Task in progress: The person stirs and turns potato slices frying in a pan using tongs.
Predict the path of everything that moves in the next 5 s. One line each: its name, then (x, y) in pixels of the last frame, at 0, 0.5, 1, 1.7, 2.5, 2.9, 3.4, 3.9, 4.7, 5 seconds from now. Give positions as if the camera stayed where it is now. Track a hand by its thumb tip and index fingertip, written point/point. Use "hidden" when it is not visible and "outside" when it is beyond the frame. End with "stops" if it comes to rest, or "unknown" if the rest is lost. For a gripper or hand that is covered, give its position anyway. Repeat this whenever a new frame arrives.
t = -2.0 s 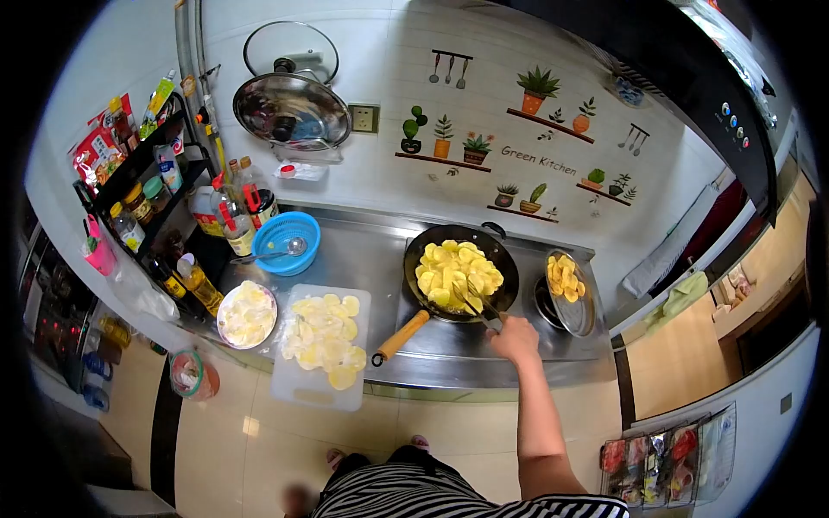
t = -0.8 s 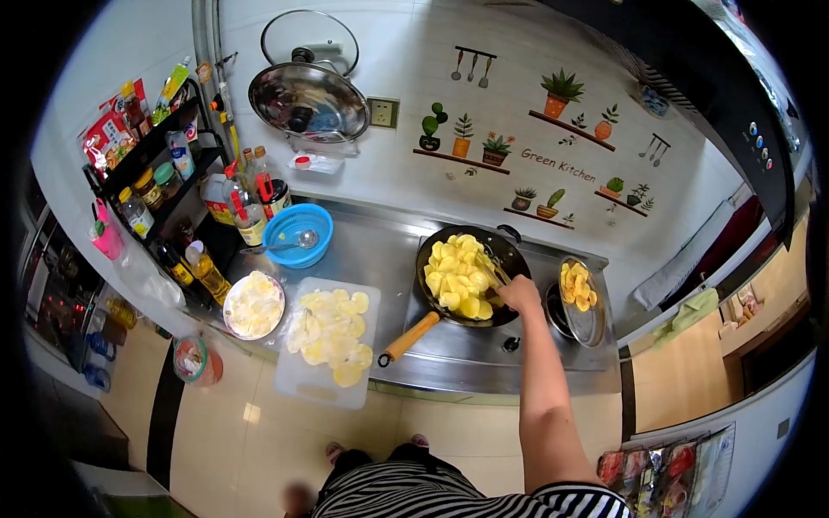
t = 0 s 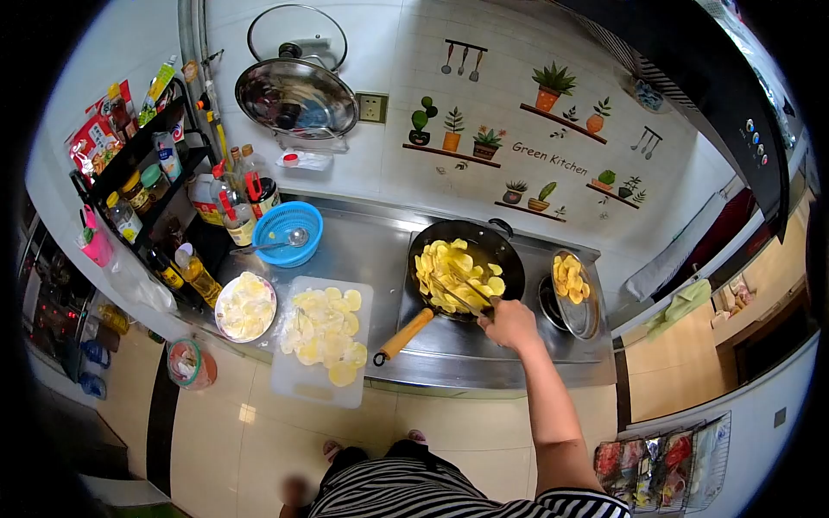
metal tongs: (466, 295) (476, 284) (470, 282) (495, 284) (454, 284) (494, 284) (497, 288) (460, 284) (500, 269) (487, 260)
left hand: (298, 477)/(298, 477) (303, 483)/(304, 485) (306, 483)/(304, 482) (298, 479)/(301, 479) (313, 484)/(303, 486) (311, 483)/(300, 482) (314, 486)/(302, 485) (303, 487)/(306, 490) stops
right hand: (483, 321)/(497, 311) (487, 308)/(500, 299) (481, 307)/(495, 297) (509, 304)/(518, 299) (469, 305)/(481, 299) (506, 311)/(516, 301) (506, 307)/(517, 303) (473, 309)/(488, 302) (505, 291)/(515, 282) (492, 275)/(500, 270)

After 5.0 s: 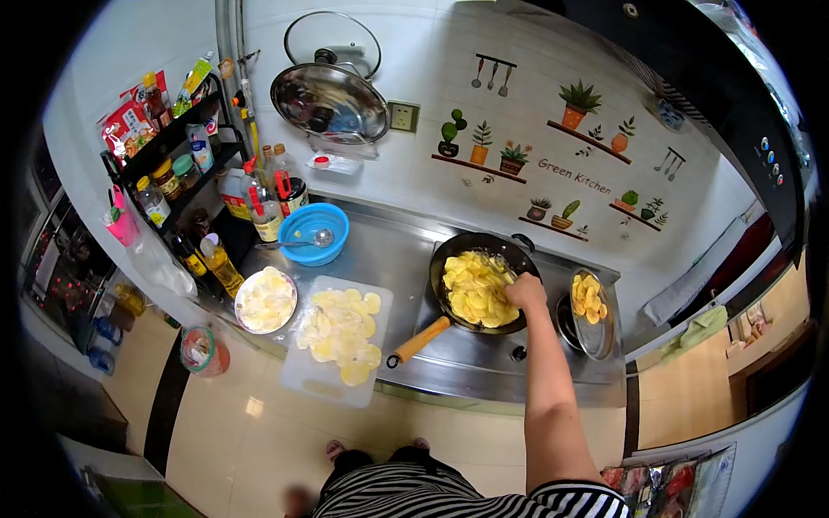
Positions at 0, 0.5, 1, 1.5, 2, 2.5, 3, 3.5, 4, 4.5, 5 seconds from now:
metal tongs: (506, 273) (497, 298) (481, 301) (505, 296) (512, 300) (495, 312) (496, 308) (533, 305) (504, 306) (502, 329) (519, 307)
right hand: (510, 289)/(519, 285) (511, 314)/(521, 308) (496, 327)/(508, 319) (510, 319)/(523, 312) (519, 321)/(532, 316) (511, 336)/(520, 326) (505, 331)/(517, 331) (538, 330)/(550, 323) (510, 328)/(520, 323) (518, 353)/(524, 340) (525, 333)/(539, 321)

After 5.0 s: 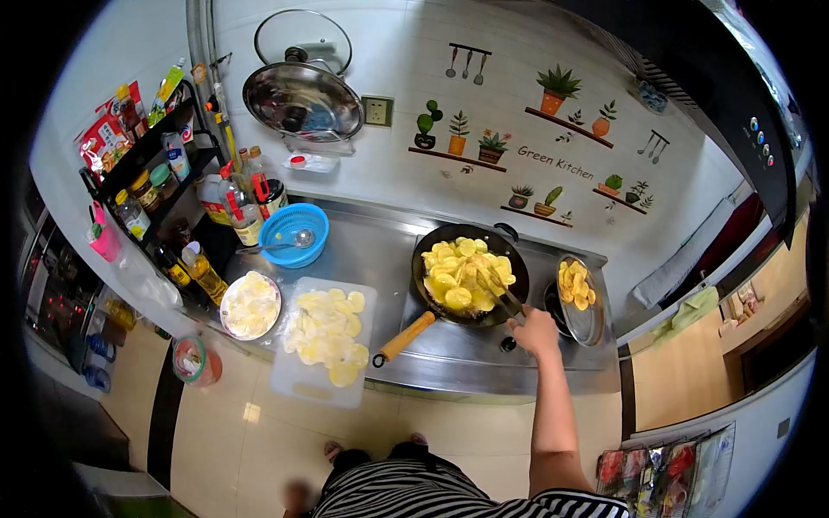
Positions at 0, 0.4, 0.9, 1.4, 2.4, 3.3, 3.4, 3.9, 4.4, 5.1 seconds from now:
metal tongs: (504, 298) (505, 285) (498, 314) (490, 259) (453, 287) (514, 281) (514, 280) (476, 284) (509, 310) (497, 289)
right hand: (511, 324)/(525, 311) (509, 305)/(521, 300) (507, 332)/(519, 326) (496, 275)/(508, 271) (468, 309)/(480, 295) (519, 305)/(531, 300) (517, 301)/(527, 297) (481, 300)/(497, 297) (523, 336)/(532, 322) (500, 310)/(513, 305)

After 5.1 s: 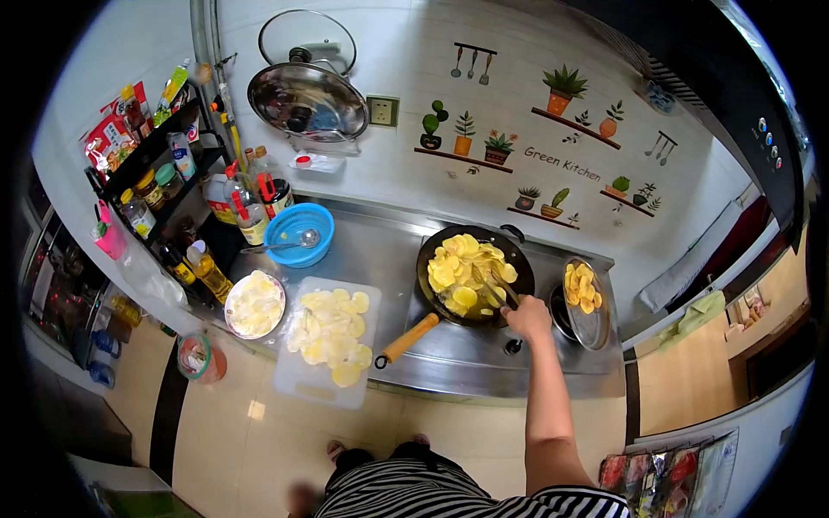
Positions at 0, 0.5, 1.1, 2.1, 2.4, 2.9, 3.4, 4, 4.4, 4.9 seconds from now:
metal tongs: (501, 291) (498, 266) (499, 281) (472, 281) (479, 285) (496, 306) (513, 296) (491, 310) (493, 303) (499, 311)
batch of yellow potato slices: (468, 273) (466, 282) (469, 293) (471, 282) stops
right hand: (504, 313)/(518, 308) (503, 279)/(515, 277) (506, 304)/(516, 295) (481, 303)/(497, 291) (486, 310)/(502, 304) (504, 334)/(517, 316) (516, 322)/(531, 311) (498, 331)/(513, 315) (499, 334)/(515, 320) (503, 339)/(517, 320)

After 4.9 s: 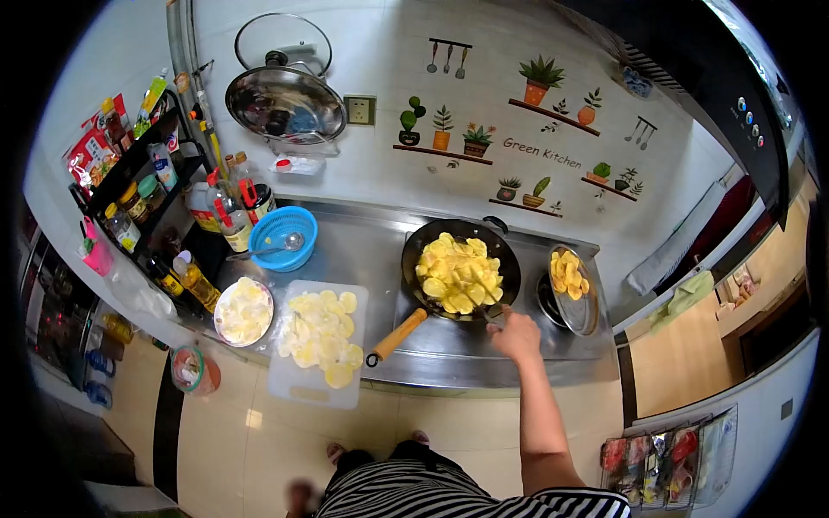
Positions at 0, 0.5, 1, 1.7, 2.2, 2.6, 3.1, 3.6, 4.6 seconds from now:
metal tongs: (486, 302) (499, 309) (477, 321) (494, 321) (471, 311) (491, 305) (501, 311) (487, 301) (476, 259)
right hand: (492, 329)/(505, 310) (501, 330)/(516, 317) (489, 344)/(502, 327) (500, 343)/(516, 327) (483, 339)/(497, 320) (499, 336)/(516, 320) (507, 344)/(526, 325) (494, 337)/(511, 319) (487, 283)/(493, 273)

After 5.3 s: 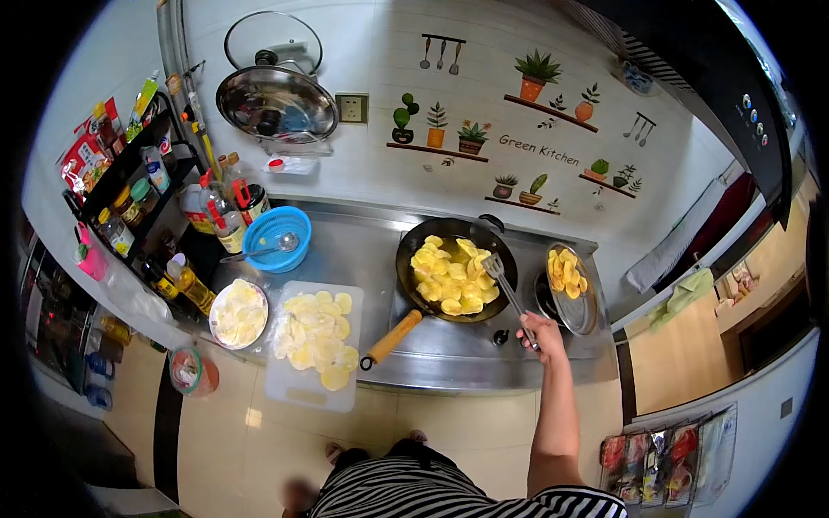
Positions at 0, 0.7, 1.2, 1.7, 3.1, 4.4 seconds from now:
metal tongs: (510, 297) (528, 295) (530, 298) (532, 299) (543, 302) (603, 327)
fried potato slice: hidden (505, 269) (507, 273) (508, 274) (515, 271) (591, 307)
left hand: (300, 477)/(303, 483) (300, 481)/(299, 483) (306, 487)/(304, 485) (305, 482)/(301, 483) (333, 475)/(330, 478) (339, 455)/(342, 466)
right hand: (523, 318)/(524, 312) (534, 323)/(541, 317) (537, 326)/(543, 320) (536, 329)/(544, 322) (554, 327)/(551, 321) (601, 347)/(601, 345)

